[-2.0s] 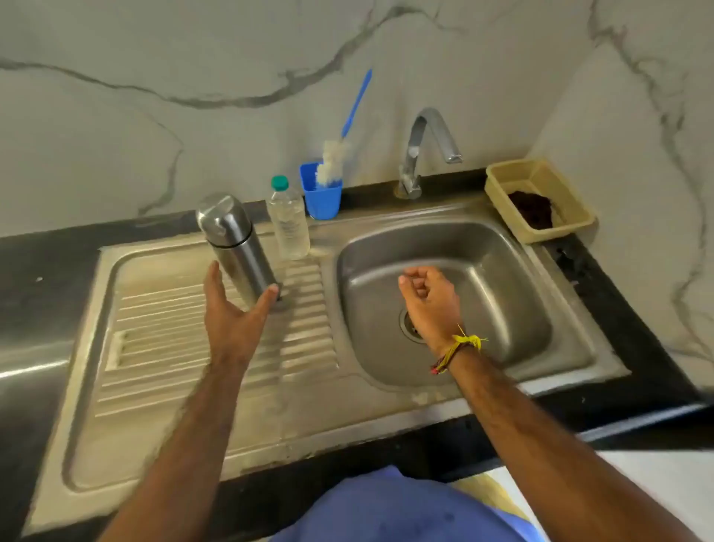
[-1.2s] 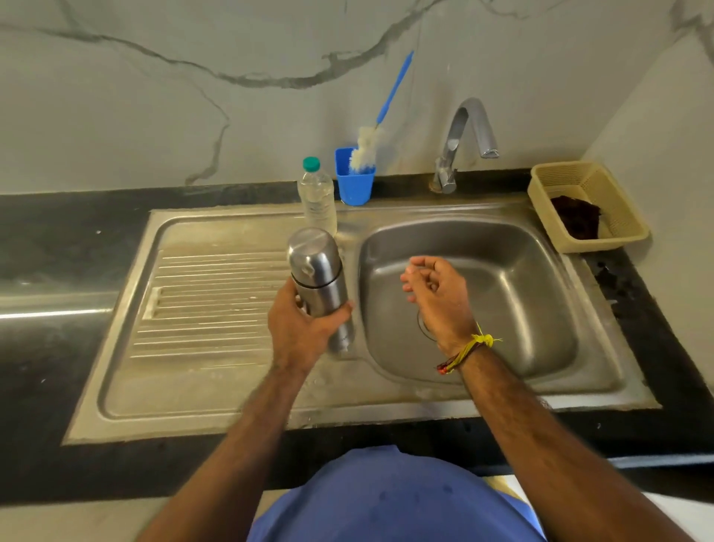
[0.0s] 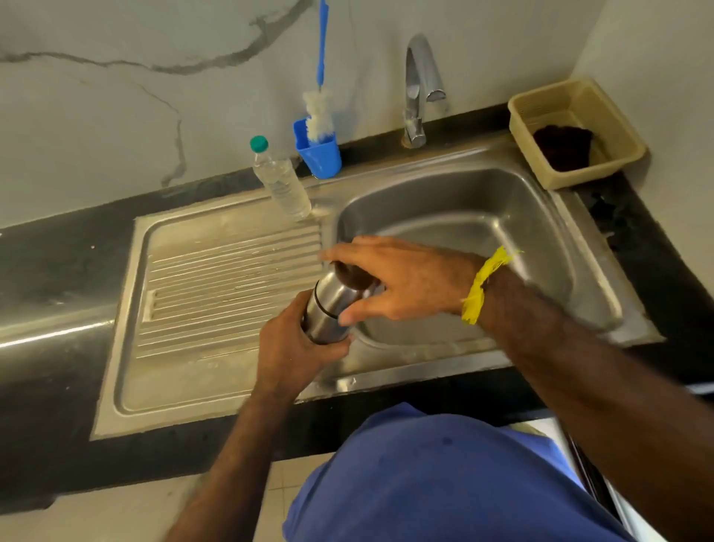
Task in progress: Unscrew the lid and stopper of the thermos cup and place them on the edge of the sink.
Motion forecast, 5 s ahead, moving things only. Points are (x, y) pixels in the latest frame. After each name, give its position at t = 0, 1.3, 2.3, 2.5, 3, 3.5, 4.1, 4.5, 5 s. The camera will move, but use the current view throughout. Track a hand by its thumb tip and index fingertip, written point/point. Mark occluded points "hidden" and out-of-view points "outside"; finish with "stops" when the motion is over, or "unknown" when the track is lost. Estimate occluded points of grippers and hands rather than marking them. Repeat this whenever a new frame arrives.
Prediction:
stainless steel thermos body: (322, 324) (315, 334) (300, 342) (292, 343) (290, 337) (305, 330) (326, 333) (330, 330) (323, 333)
steel cup-shaped thermos lid: (343, 286) (317, 287) (357, 278) (327, 271) (303, 270) stops
black thermos stopper: hidden hidden (284, 288) (271, 296) (270, 286) (307, 275) (341, 277) (345, 275) (334, 276)
left hand: (351, 339)/(326, 297) (347, 345)/(317, 300) (325, 349)/(292, 315) (324, 348)/(286, 317) (316, 343)/(281, 312) (336, 342)/(301, 305) (356, 346)/(326, 305) (359, 343)/(329, 303) (355, 343)/(322, 300)
right hand: (338, 319)/(327, 258) (306, 317)/(296, 267) (342, 298)/(353, 269) (316, 295)/(325, 262) (297, 298)/(303, 261) (313, 238)/(314, 238) (324, 296)/(323, 271) (339, 280)/(329, 251) (326, 296)/(310, 252)

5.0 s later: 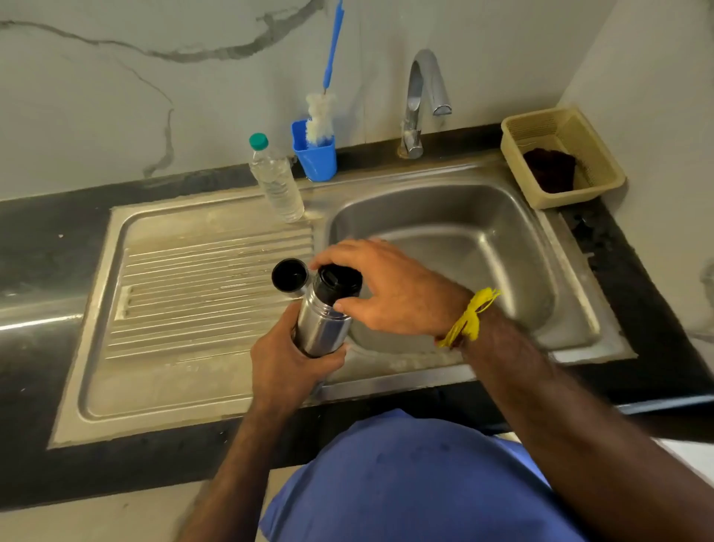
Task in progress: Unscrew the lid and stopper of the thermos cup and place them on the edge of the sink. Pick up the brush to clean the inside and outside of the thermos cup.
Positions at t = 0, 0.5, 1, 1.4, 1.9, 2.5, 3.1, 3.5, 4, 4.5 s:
stainless steel thermos body: (318, 340) (311, 340) (247, 360) (233, 369) (300, 342) (352, 324) (376, 330) (373, 345) stops
black thermos stopper: (337, 283) (327, 282) (327, 302) (279, 325) (276, 330) (274, 336) stops
left hand: (350, 351)/(319, 306) (345, 354)/(314, 313) (280, 371)/(238, 339) (267, 375)/(222, 346) (332, 353)/(290, 320) (382, 338)/(349, 298) (390, 355)/(371, 305) (385, 366)/(367, 324) stops
right hand: (329, 302)/(313, 257) (318, 312)/(306, 265) (324, 325)/(329, 282) (275, 349)/(273, 314) (344, 311)/(354, 283) (422, 267)/(430, 251) (457, 313)/(457, 302) stops

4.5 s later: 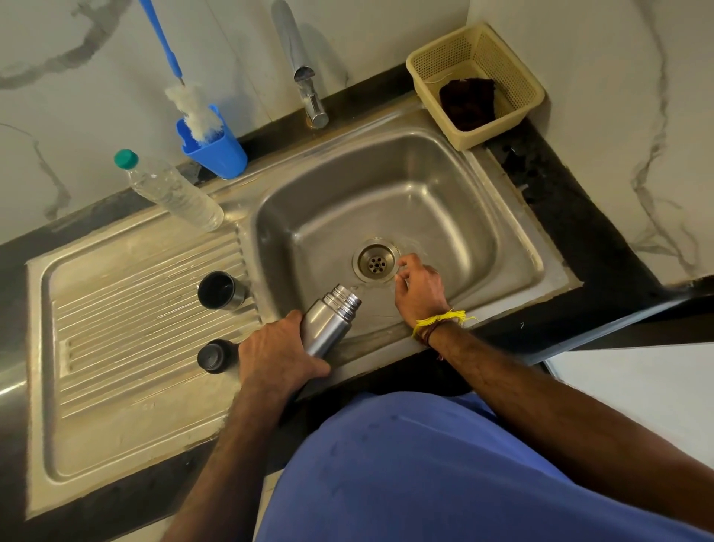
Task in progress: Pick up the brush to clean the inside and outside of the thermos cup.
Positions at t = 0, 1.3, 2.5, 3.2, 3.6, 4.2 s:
stainless steel thermos body: (312, 340) (313, 342) (280, 327) (279, 323) (262, 318) (250, 314)
blue and white bottle brush: (183, 86) (183, 86) (183, 86) (183, 86) (183, 86) (169, 85)
left hand: (330, 363)/(303, 320) (332, 364)/(307, 326) (312, 345)/(289, 306) (311, 324)/(262, 295) (290, 313)/(241, 292) (280, 307)/(233, 291)
right hand: (401, 277)/(398, 266) (404, 275)/(402, 262) (406, 274)/(405, 262) (375, 251)/(376, 242) (242, 142)/(254, 133) (139, 56)/(155, 56)

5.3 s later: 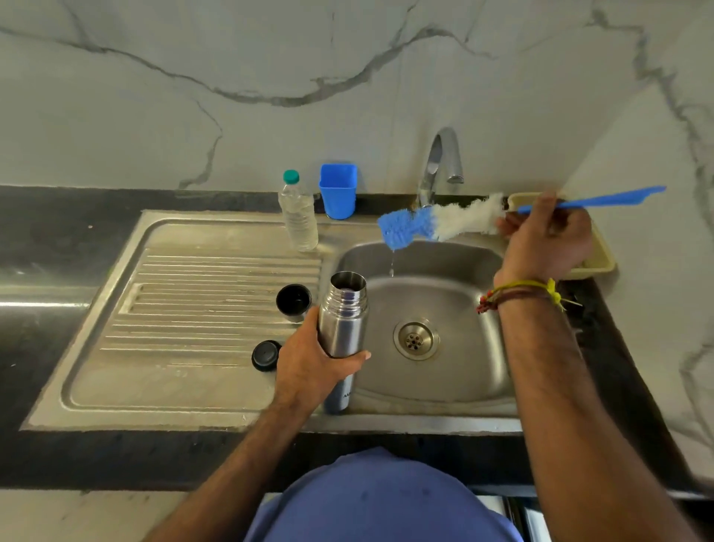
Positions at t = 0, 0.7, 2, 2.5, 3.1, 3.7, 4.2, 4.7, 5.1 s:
stainless steel thermos body: (341, 343) (362, 333) (393, 310) (397, 341) (408, 331) (407, 315) (412, 315) (419, 307) (412, 312)
blue and white bottle brush: (504, 212) (510, 253) (505, 217) (446, 282) (443, 300) (443, 278) (444, 286) (460, 285) (446, 290)
left hand: (370, 357)/(336, 320) (388, 350)/(365, 301) (409, 334)/(401, 292) (413, 366)/(407, 324) (423, 357)/(423, 313) (422, 345)/(417, 299) (431, 343)/(425, 291) (432, 334)/(431, 295) (420, 341)/(425, 300)
right hand: (547, 192)/(537, 202) (563, 248)/(547, 253) (537, 183)/(533, 188) (453, 262)/(452, 263) (443, 294)/(443, 293) (446, 270)/(442, 271) (447, 280)/(440, 281) (456, 281)/(453, 281) (466, 277)/(456, 252)

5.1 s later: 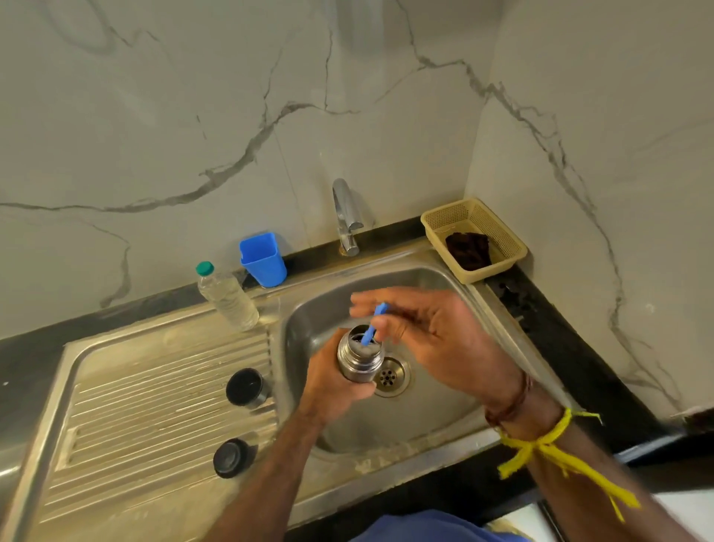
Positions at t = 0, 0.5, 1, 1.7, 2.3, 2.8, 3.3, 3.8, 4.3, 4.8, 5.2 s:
stainless steel thermos body: (358, 361) (367, 375) (376, 366) (355, 364) (361, 353) (353, 352) (328, 321) (342, 322) (346, 328) (351, 317) (357, 297)
blue and white bottle brush: (367, 339) (378, 357) (391, 335) (380, 356) (379, 337) (383, 344) (400, 320) (417, 337) (414, 350) (417, 333) (471, 329)
left hand: (375, 386)/(366, 345) (372, 405)/(378, 357) (396, 396)/(387, 343) (368, 392)/(379, 343) (376, 380)/(376, 341) (359, 386)/(372, 333) (361, 343)/(357, 292) (365, 342)/(372, 299) (365, 351)/(379, 313) (371, 343)/(380, 308) (380, 321)/(382, 286)
right hand: (375, 324)/(359, 304) (380, 313)/(380, 308) (393, 289)/(390, 291) (401, 362)/(390, 346) (388, 332)/(375, 310) (401, 342)/(394, 326) (449, 341)/(449, 316) (439, 340)/(445, 351) (431, 360)/(440, 362) (440, 341)/(442, 338) (487, 339)/(498, 346)

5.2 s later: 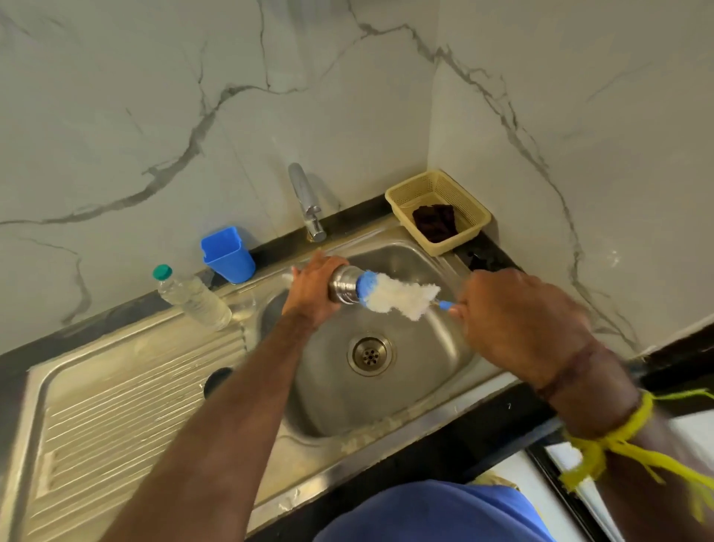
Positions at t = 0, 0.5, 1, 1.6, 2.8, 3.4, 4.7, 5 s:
stainless steel thermos body: (326, 282) (312, 277) (337, 340) (305, 340) (313, 323) (307, 328) (276, 306) (286, 313)
blue and white bottle brush: (430, 301) (425, 268) (391, 323) (374, 335) (367, 315) (365, 337) (389, 363) (383, 363)
left hand: (352, 303)/(350, 268) (329, 293)/(316, 267) (336, 309)/(327, 308) (275, 311)/(293, 312) (289, 297)/(304, 300) (281, 300)/(307, 304) (265, 280)/(288, 290) (271, 287)/(295, 291)
right hand: (446, 308)/(457, 314) (450, 276)/(463, 281) (413, 343)/(398, 316) (401, 360)/(379, 332) (387, 338)/(383, 320) (384, 353)/(375, 334) (409, 376)/(400, 360) (404, 376)/(395, 359)

